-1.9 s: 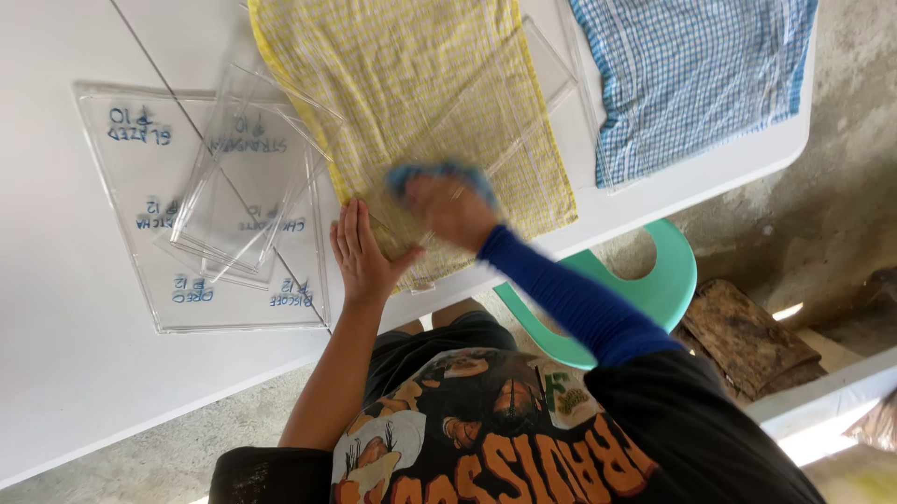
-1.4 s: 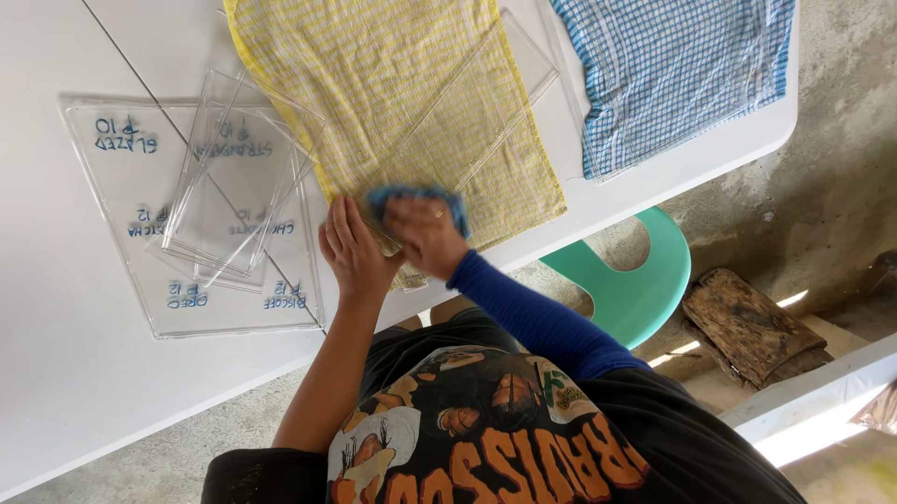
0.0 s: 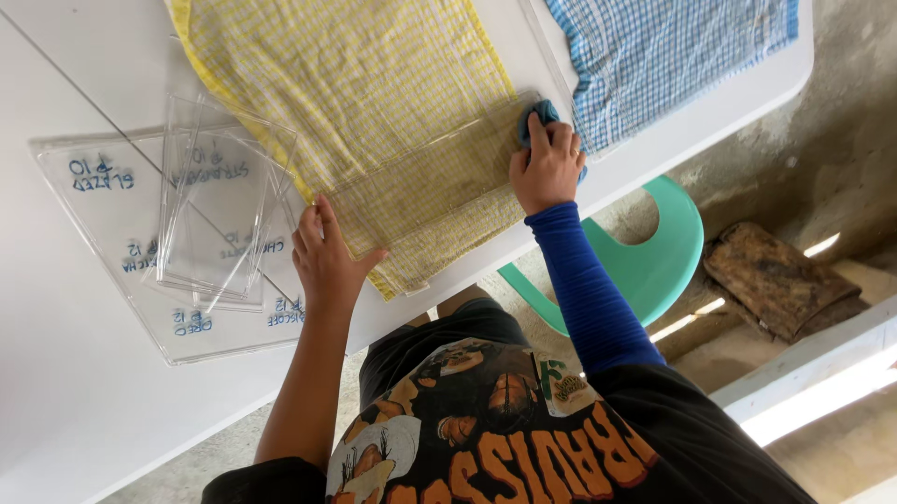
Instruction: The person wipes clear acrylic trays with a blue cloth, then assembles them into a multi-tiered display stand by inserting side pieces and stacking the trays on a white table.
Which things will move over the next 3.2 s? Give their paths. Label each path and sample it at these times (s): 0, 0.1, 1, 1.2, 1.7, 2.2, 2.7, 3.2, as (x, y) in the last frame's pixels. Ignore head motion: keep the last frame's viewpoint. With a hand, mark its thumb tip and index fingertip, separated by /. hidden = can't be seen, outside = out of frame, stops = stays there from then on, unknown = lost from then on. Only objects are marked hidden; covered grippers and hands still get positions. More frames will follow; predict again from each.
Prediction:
blue wiping cloth: (544, 129) (545, 132) (525, 161) (451, 201) (547, 117) (520, 122) (544, 114) (395, 223)
narrow clear acrylic side panel: (435, 182) (435, 182) (454, 184) (451, 182) (443, 178) (436, 180) (436, 178) (448, 182)
right hand: (525, 154)/(533, 118) (526, 153)/(536, 119) (489, 170)/(510, 126) (419, 202)/(420, 162) (530, 135)/(537, 91) (514, 142)/(520, 101) (517, 139)/(533, 94) (361, 246)/(342, 210)

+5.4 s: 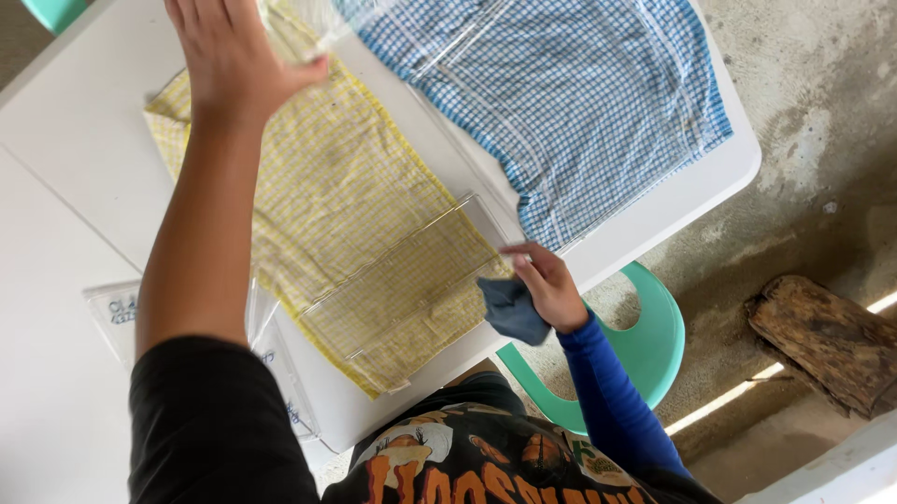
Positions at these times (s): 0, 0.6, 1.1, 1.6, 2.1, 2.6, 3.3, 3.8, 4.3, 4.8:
blue wiping cloth: (513, 308) (470, 314) (490, 336) (460, 350) (489, 360) (486, 212) (461, 229) (464, 226) (410, 363) (482, 202)
narrow clear acrylic side panel: (406, 277) (406, 277) (432, 263) (219, 332) (205, 449) stops
narrow clear acrylic side panel: (343, 25) (492, 236) (562, 222) (462, 251) (420, 273) (432, 291) (424, 289) (425, 288) (427, 291) (421, 282)
left hand: (302, 82)/outside (397, 371)/(291, 306) (408, 327)/(371, 276) (273, 379)/(182, 356) (384, 395)/(323, 368) (417, 387)/(350, 366) (416, 384)/(348, 367) (415, 386)/(344, 363) (410, 393)/(345, 359) (406, 381)/(338, 357)
right hand: (515, 260)/(502, 253) (499, 270)/(484, 265) (530, 300)/(519, 294) (470, 311)/(458, 310) (482, 316)/(481, 319) (460, 221)/(462, 193) (437, 255)/(435, 224) (435, 250)/(433, 219) (405, 394)/(376, 391) (465, 219)/(456, 190)

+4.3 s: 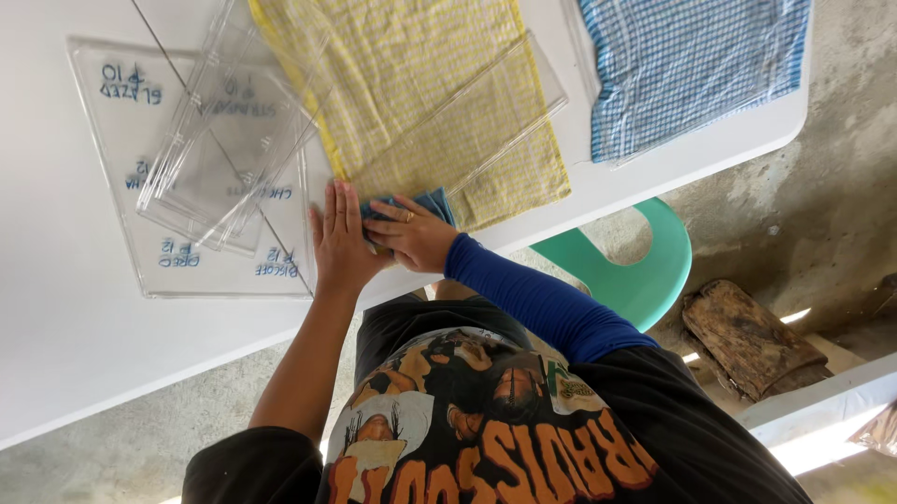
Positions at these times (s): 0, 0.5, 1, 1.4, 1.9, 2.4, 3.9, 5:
blue wiping cloth: (411, 214) (549, 59) (445, 206) (572, 170) (566, 110) (413, 176) (622, 170) (648, 143)
narrow clear acrylic side panel: (455, 140) (451, 126) (446, 114) (457, 147) (472, 138) (473, 126) (455, 139) (387, 5)
left hand: (397, 249)/(345, 182) (400, 232)/(341, 173) (397, 214)/(343, 162) (379, 206)/(374, 204) (393, 206)/(356, 146) (386, 206)/(355, 148) (443, 193)/(424, 102) (547, 36)/outside
right hand: (394, 245)/(366, 229) (523, 74)/(528, 33) (462, 189)/(445, 174) (606, 167)/(593, 146) (557, 91)/(583, 61) (398, 198)/(375, 172) (667, 138)/(656, 135) (677, 110)/(678, 116)

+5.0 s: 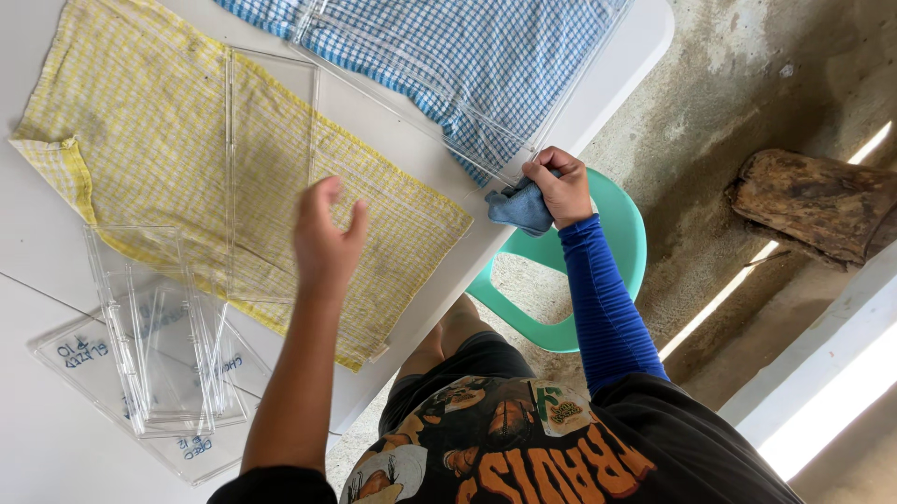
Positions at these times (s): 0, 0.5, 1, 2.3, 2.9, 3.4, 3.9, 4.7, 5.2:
blue wiping cloth: (520, 207) (521, 211) (542, 209) (341, 266) (327, 243) (312, 310) (361, 349) (414, 240) (360, 355)
wide clear acrylic tray: (462, 63) (483, 54) (415, 82) (340, 284) (335, 285) (336, 283) (336, 279) (345, 284) (343, 273)
left hand: (364, 203)/(337, 178) (473, 98)/(462, 94) (425, 176)/(408, 140) (347, 382)/(260, 368) (354, 387)/(263, 372) (357, 392)/(262, 370) (355, 387)/(258, 367) stops
right hand: (528, 167)/(531, 172) (526, 176)/(533, 180) (566, 162)/(559, 167) (319, 302)/(305, 271) (314, 260)/(287, 232) (305, 339)/(276, 318) (378, 376)/(344, 369) (403, 266)/(386, 237) (373, 385)/(342, 378)

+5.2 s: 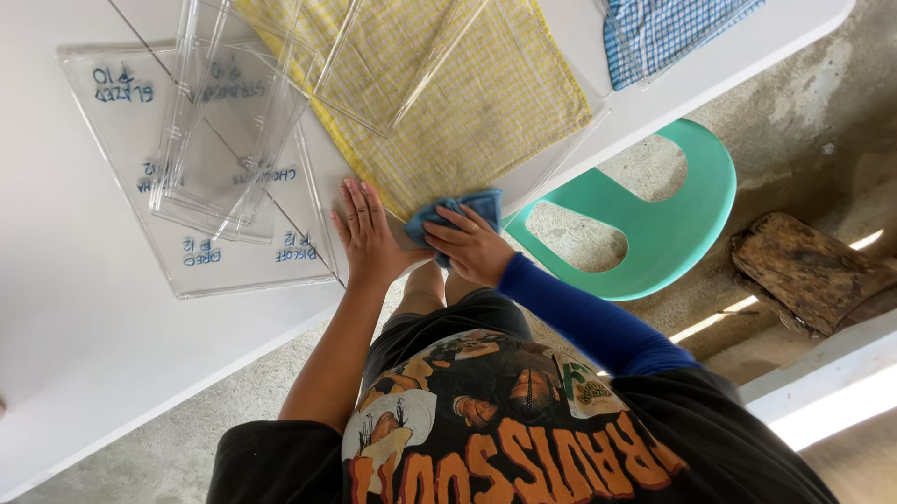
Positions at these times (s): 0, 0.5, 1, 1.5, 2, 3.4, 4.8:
blue wiping cloth: (454, 224) (555, 80) (464, 232) (592, 222) (663, 157) (410, 109) (447, 159)
wide clear acrylic tray: (484, 129) (479, 126) (484, 133) (495, 118) (483, 91) (472, 97) (475, 88)
left hand: (435, 254)/(361, 187) (440, 260)/(366, 189) (402, 222)/(364, 183) (415, 208)/(401, 200) (457, 225)/(455, 217) (428, 205)/(381, 143) (425, 196)/(376, 127)
right hand: (451, 260)/(428, 239) (519, 89)/(530, 47) (479, 214)/(465, 212) (629, 198)/(615, 197) (708, 142)/(698, 142) (390, 128)/(369, 90) (436, 181)/(425, 145)

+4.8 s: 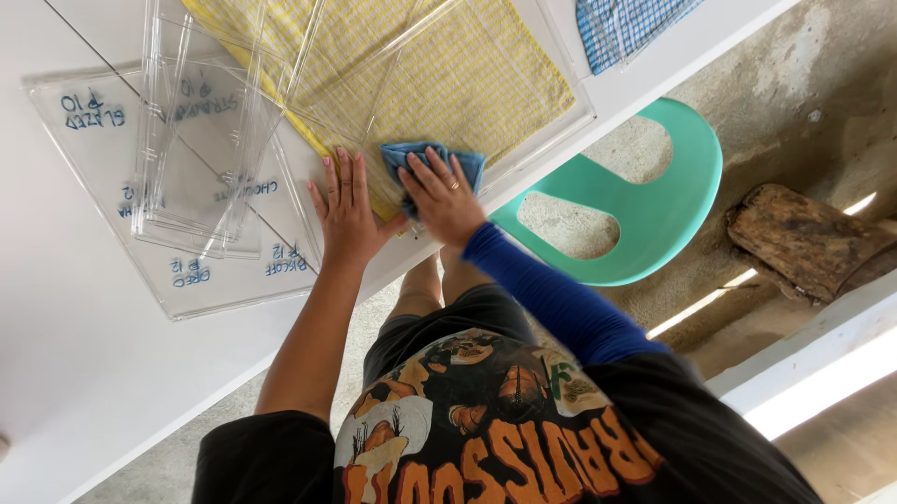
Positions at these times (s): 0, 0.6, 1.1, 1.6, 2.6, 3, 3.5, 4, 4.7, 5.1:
blue wiping cloth: (432, 174) (415, 197) outside (345, 14) stops
narrow clear acrylic side panel: (199, 115) (199, 115) (199, 115) (199, 115) (199, 115) (199, 115) (199, 115) (277, 243) (273, 181) (265, 180)
wide clear acrylic tray: (451, 105) (459, 135) (475, 163) (473, 191) stops
wide clear acrylic tray: (634, 20) (634, 20) (634, 20) outside outside (635, 66) (440, 208) (468, 171) (450, 154) (450, 165)
left hand: (410, 219)/(353, 155) (420, 244)/(365, 183) (404, 228)/(382, 206) (399, 222)/(380, 214) (367, 249)/(360, 248) (351, 246)/(344, 237) (330, 316)/(334, 287) (285, 303)/(259, 291) (318, 250)/(242, 201) (313, 255)/(220, 210)
right hand: (421, 203)/(406, 168) (417, 203)/(404, 190) outside (583, 98)/(591, 76) (613, 73)/(625, 73) (756, 69)/(748, 67) (594, 202)/(572, 211) (568, 189)/(554, 195) (516, 198)/(535, 184) (470, 208)/(485, 182)

